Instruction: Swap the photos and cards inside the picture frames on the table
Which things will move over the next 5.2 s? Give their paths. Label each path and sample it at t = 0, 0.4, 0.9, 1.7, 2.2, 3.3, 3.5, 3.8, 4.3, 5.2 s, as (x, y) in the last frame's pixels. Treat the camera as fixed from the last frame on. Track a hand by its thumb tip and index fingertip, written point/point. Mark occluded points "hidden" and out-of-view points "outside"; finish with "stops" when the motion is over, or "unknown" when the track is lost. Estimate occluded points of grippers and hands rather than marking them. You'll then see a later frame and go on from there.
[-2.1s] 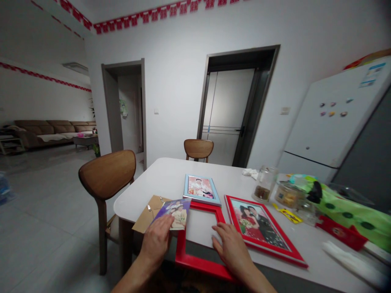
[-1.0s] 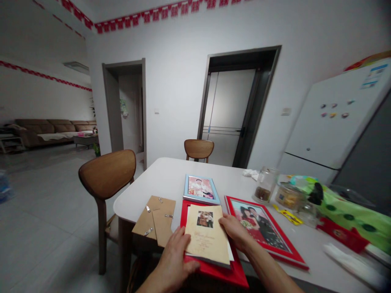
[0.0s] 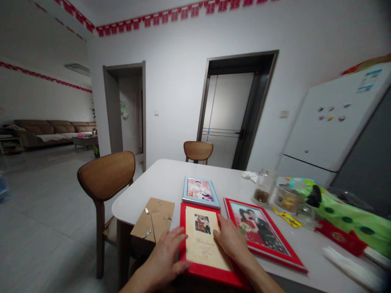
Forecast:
red picture frame: (206, 241) (206, 241) (206, 241) (206, 241) (206, 241) (202, 233) stops
brown backing board with stand: (154, 221) (155, 220) (190, 229) (205, 235) (203, 235) (202, 231) (201, 234) (201, 234) (199, 230) (198, 233)
left hand: (183, 266)/(187, 237) (139, 237)/(148, 217) (180, 240)/(187, 224) (203, 266)/(202, 246) (201, 282)/(196, 246) (197, 275)/(193, 243) (197, 277)/(193, 242) (197, 276)/(193, 242) (197, 277)/(194, 242) (200, 283)/(196, 248)
right hand: (218, 229)/(217, 219) (163, 239)/(166, 225) (204, 247)/(199, 231) (218, 261)/(211, 245) (206, 268)/(200, 250) (206, 276)/(197, 257) (211, 240)/(207, 230) (215, 232)/(216, 238) (191, 226)/(187, 226) (198, 207)/(200, 210)

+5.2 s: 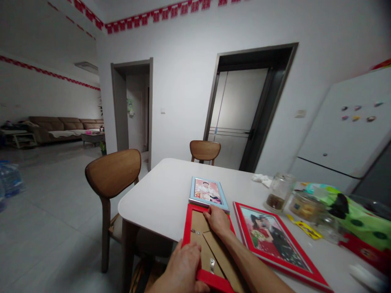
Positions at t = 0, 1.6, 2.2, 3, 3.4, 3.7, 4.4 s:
red picture frame: (213, 246) (285, 232) (274, 230) (261, 217) (258, 213) (257, 210) (261, 209)
red picture frame: (274, 239) (274, 239) (273, 236) (260, 223) (257, 218) (256, 215) (260, 218)
purple wedding photo with cream card: hidden (284, 231) (274, 229) (261, 216) (258, 212) (257, 209) (261, 209)
left hand: outside/(205, 256) (266, 250)/(262, 231) (248, 252)/(247, 225) (240, 237)/(240, 215) (239, 232)/(239, 211) (237, 230)/(239, 210) (210, 202)/(212, 197)

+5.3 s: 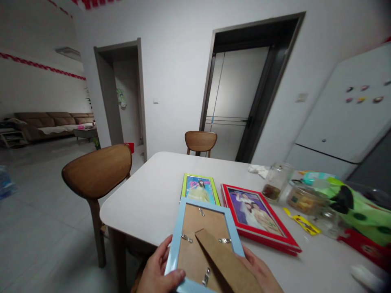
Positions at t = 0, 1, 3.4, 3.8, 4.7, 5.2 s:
light blue picture frame: (205, 248) (199, 235) (207, 222) (206, 230) (199, 228) (202, 229)
brown backing board with stand: (205, 247) (198, 231) (202, 227) (202, 227) (199, 227) (202, 229)
folded white tissue: (371, 280) (371, 280) (320, 275) (337, 256) stops
right hand: (232, 249)/(221, 238) (228, 237)/(220, 232) (354, 281)/(336, 266) (266, 244)/(259, 230) (196, 248)/(191, 244) (183, 221)/(182, 224)

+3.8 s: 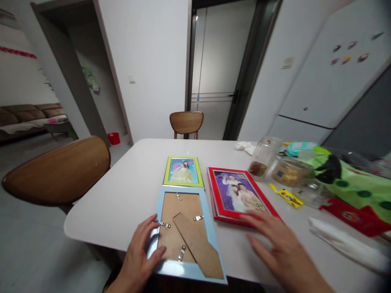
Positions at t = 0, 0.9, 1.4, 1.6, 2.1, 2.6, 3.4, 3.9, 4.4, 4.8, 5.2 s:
red picture frame: (239, 194) (239, 194) (239, 194) (239, 194) (239, 194) (239, 194) (239, 194) (239, 194) (244, 196) (252, 197) (260, 197)
red picture frame: (238, 200) (238, 200) (238, 200) (238, 200) (238, 200) (238, 200) (238, 200) (238, 200) (242, 204) (250, 204) (258, 205)
purple wedding photo with cream card: (239, 193) (239, 193) (239, 193) (239, 193) (239, 193) (239, 193) (239, 193) (239, 193) (244, 195) (252, 196) (259, 196)
light blue picture frame: (186, 230) (179, 228) (183, 229) (182, 229) (184, 231) (180, 228) (176, 206) (175, 210) stops
brown backing board with stand: (185, 228) (179, 225) (183, 226) (181, 227) (184, 227) (182, 225) (174, 204) (158, 206) (124, 208) (121, 209) (120, 212)
left hand: (161, 244)/(160, 225) (174, 284)/(165, 245) (173, 283)/(161, 221) (173, 280)/(161, 223) (176, 283)/(162, 223) (178, 279)/(164, 222) (170, 239)/(159, 202) (151, 204)/(153, 199) (115, 206)/(116, 201) (109, 208)/(106, 199) (105, 213)/(101, 204)
right hand: (254, 235)/(246, 219) (176, 253)/(171, 248) (163, 221)/(162, 224) (168, 219)/(166, 219) (199, 214)/(195, 220) (178, 198)/(177, 197) (177, 208)/(176, 201) (166, 207)/(166, 198) (212, 204)/(210, 197) (222, 206)/(219, 199) (230, 204)/(227, 197)

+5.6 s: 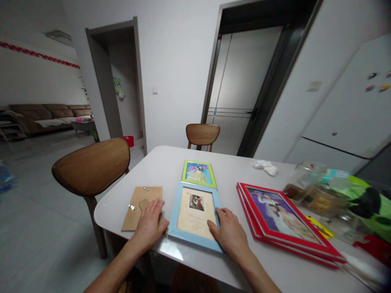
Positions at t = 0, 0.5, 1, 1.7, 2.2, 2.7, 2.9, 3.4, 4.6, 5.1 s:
light blue picture frame: (197, 214) (209, 213) (208, 222) (205, 223) stops
brown backing board with stand: (144, 208) (144, 208) (144, 208) (144, 208) (144, 208) (144, 208) (144, 208) (144, 208) (140, 209) (149, 201)
pink wedding photo with cream card: (197, 212) (207, 208) (176, 204) (176, 212) (180, 194) (215, 221) (209, 220) (207, 218) (204, 221) (204, 221)
left hand: (162, 219)/(162, 204) (198, 235)/(195, 210) (167, 210)/(168, 194) (170, 240)/(180, 217) (176, 207)/(178, 196) (196, 243)/(196, 219) (201, 257)/(202, 231) (201, 260)/(202, 233) (132, 227)/(131, 211) (143, 224)/(142, 207)
right hand: (216, 219)/(218, 207) (225, 210)/(218, 198) (227, 217)/(228, 208) (195, 216)/(195, 201) (195, 205)/(197, 199) (228, 215)/(225, 203) (223, 213)/(217, 202) (221, 211)/(217, 203) (162, 222)/(163, 210) (160, 220)/(156, 209)

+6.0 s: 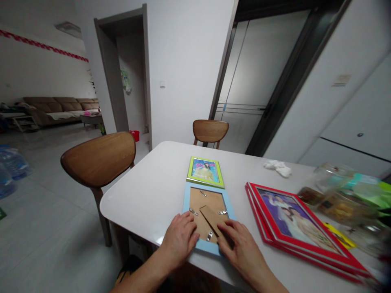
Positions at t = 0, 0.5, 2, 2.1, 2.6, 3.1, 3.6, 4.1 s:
left hand: (196, 235)/(200, 230) (201, 254)/(199, 239) (199, 254)/(198, 240) (199, 253)/(198, 240) (198, 254)/(197, 239) (198, 253)/(197, 239) (203, 258)/(199, 237) (203, 258)/(200, 238)
right hand: (221, 237)/(217, 226) (210, 249)/(204, 236) (196, 216)/(189, 212) (196, 218)/(190, 216) (203, 193)/(202, 193) (201, 189)/(206, 192) (226, 206)/(229, 200) (203, 191)/(204, 194)

